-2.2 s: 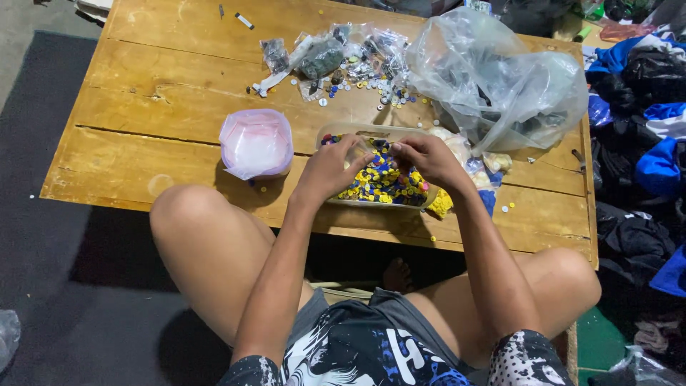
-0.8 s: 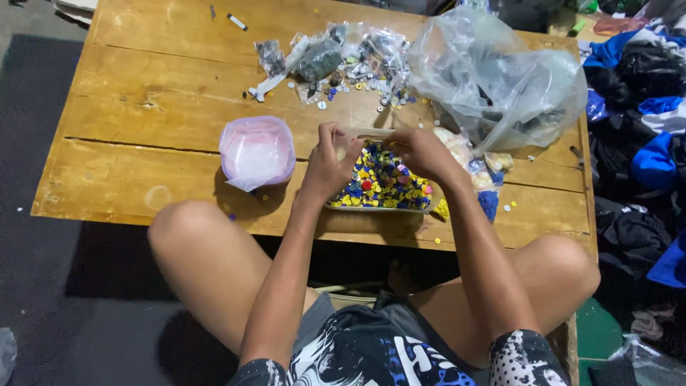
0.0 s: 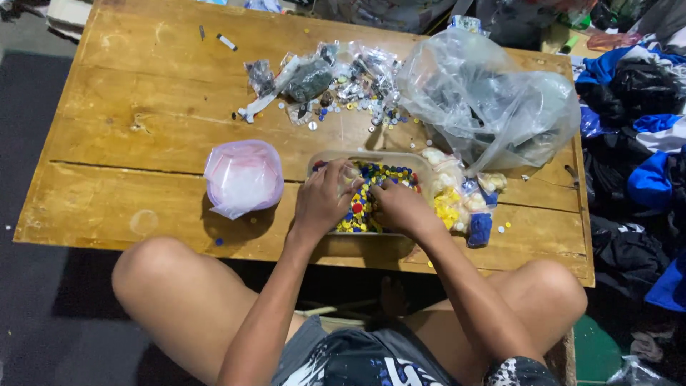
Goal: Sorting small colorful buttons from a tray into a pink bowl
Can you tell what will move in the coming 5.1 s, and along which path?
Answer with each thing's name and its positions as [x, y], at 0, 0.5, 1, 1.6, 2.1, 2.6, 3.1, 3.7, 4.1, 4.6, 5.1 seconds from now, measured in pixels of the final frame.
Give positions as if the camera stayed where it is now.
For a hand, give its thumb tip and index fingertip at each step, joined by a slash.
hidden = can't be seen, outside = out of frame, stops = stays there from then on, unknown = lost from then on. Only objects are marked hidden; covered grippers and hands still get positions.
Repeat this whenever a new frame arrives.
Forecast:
left hand: [363, 183]/[348, 166] [360, 183]/[345, 167] [362, 182]/[350, 168] [361, 183]/[351, 167] [361, 183]/[351, 168] [359, 182]/[350, 166] [359, 181]/[350, 167] [360, 183]/[351, 169] [361, 184]/[352, 169] [358, 202]/[358, 175] [348, 196]/[350, 181]
right hand: [378, 220]/[377, 197] [387, 183]/[381, 175] [390, 222]/[385, 203] [391, 188]/[381, 180] [383, 214]/[385, 180] [385, 183]/[379, 171] [388, 220]/[389, 208] [394, 197]/[388, 194] [394, 184]/[387, 179] [375, 177]/[373, 167] [382, 203]/[377, 198]

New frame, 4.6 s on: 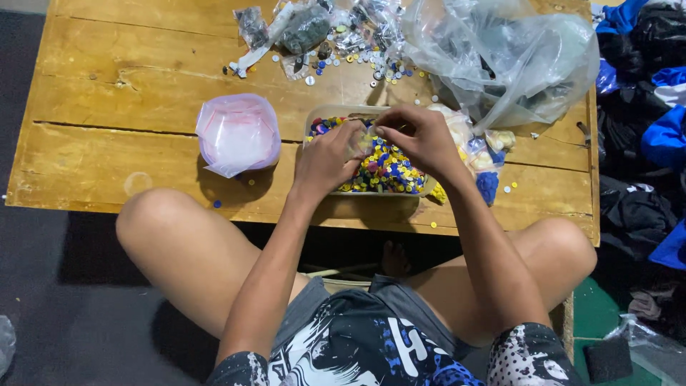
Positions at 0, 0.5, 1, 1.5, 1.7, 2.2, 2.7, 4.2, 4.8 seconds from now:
small clear plastic bag: [359, 143] [352, 141] [347, 136] [369, 148] [372, 155] [370, 147] [369, 143] [341, 127] [341, 124]
left hand: [360, 159]/[360, 130] [349, 154]/[351, 138] [362, 154]/[352, 129] [374, 164]/[374, 138] [376, 170]/[380, 146] [373, 168]/[378, 135] [379, 157]/[373, 147] [361, 128]/[349, 115] [361, 122]/[352, 121]
right hand: [378, 131]/[375, 120] [385, 161]/[380, 156] [394, 156]/[400, 146] [382, 139]/[380, 128] [384, 146]/[380, 137] [387, 145]/[383, 140] [389, 138]/[381, 131] [386, 153]/[377, 140] [407, 142]/[399, 129]

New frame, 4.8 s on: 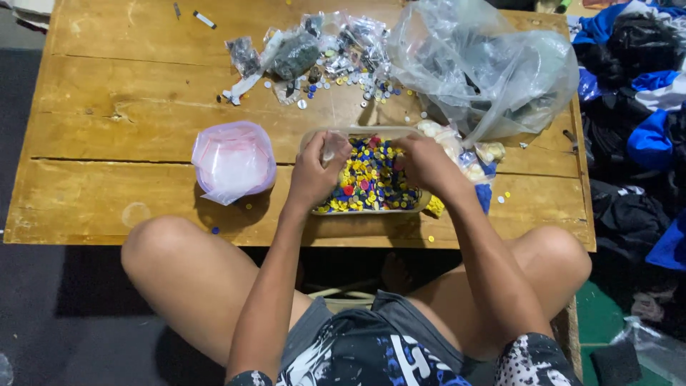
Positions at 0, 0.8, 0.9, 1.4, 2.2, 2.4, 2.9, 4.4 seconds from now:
small clear plastic bag: [333, 148] [323, 153] stops
right hand: [399, 161]/[391, 148] [389, 176]/[375, 161] [391, 173]/[380, 165] [380, 176]/[372, 162] [390, 165]/[381, 153] [384, 171]/[375, 159] [379, 185]/[369, 175] [387, 162]/[377, 150]

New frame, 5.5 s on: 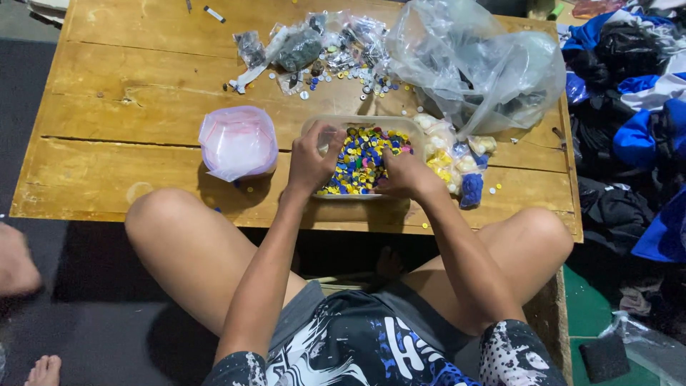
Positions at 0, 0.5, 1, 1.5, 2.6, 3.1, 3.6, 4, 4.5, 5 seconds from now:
small clear plastic bag: [327, 138] [327, 141] [328, 139] [327, 137] [328, 138] [328, 139] [330, 141] [334, 146] [343, 149] [356, 156]
left hand: [347, 132]/[340, 136] [347, 134]/[341, 137] [346, 133]/[340, 136] [348, 132]/[342, 136] [347, 133]/[342, 135] [348, 133]/[343, 136] [350, 134]/[345, 137] [354, 139]/[346, 139] [360, 147]/[351, 143] [367, 170]/[356, 151]
right hand: [374, 188]/[388, 154] [362, 173]/[362, 151] [376, 147]/[371, 132] [394, 152]/[385, 148] [387, 170]/[386, 162] [384, 177]/[389, 168] [378, 155]/[376, 147] [381, 149]/[378, 143] [384, 145]/[379, 139] [376, 150]/[367, 144]

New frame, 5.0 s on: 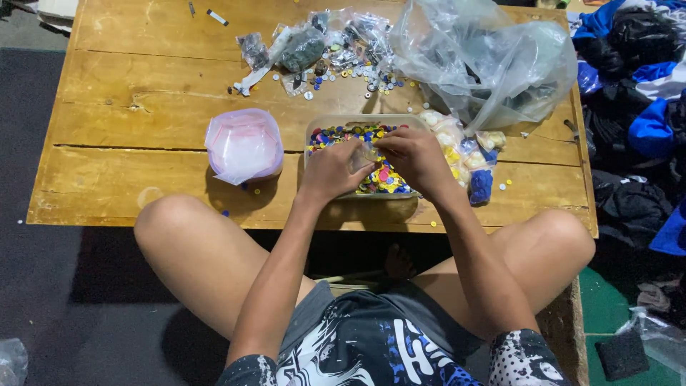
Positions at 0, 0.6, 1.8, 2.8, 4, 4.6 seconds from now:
small clear plastic bag: [361, 157] [361, 157] [339, 135] [329, 140] [320, 141] [320, 139]
left hand: [373, 171]/[362, 152] [365, 173]/[362, 147] [357, 135]/[340, 119] [344, 136]/[333, 123] [330, 137]/[324, 119] [323, 135]/[324, 119]
right hand: [381, 150]/[372, 145] [379, 153]/[368, 138] [373, 180]/[367, 155] [374, 164]/[363, 146] [372, 166]/[367, 166] [359, 179]/[355, 173]

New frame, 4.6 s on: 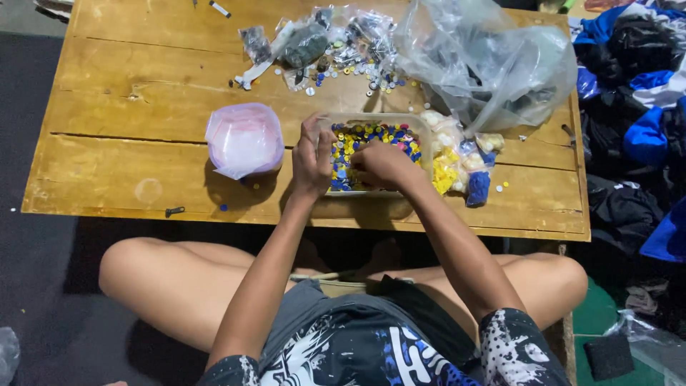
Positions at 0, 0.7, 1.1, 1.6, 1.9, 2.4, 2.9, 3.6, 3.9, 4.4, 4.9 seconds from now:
small clear plastic bag: [323, 135] [329, 138] [328, 138] [321, 114] [332, 121] [329, 126] [330, 128] [331, 133] stops
left hand: [325, 132]/[326, 116] [344, 137]/[333, 122] [340, 133]/[338, 124] [335, 106]/[335, 96] [341, 114]/[340, 104] [341, 118]/[341, 107] [344, 121]/[341, 111] [348, 126]/[344, 117] [348, 128]/[344, 118] [350, 131]/[343, 121] [355, 132]/[341, 118]
right hand: [358, 176]/[354, 170] [337, 178]/[342, 169] [379, 159]/[370, 149] [333, 167]/[325, 164] [322, 185]/[330, 177] [334, 183]/[329, 172] [369, 147]/[356, 137] [381, 146]/[368, 138] [394, 141]/[383, 131] [367, 154]/[379, 135] [372, 150]/[369, 137]

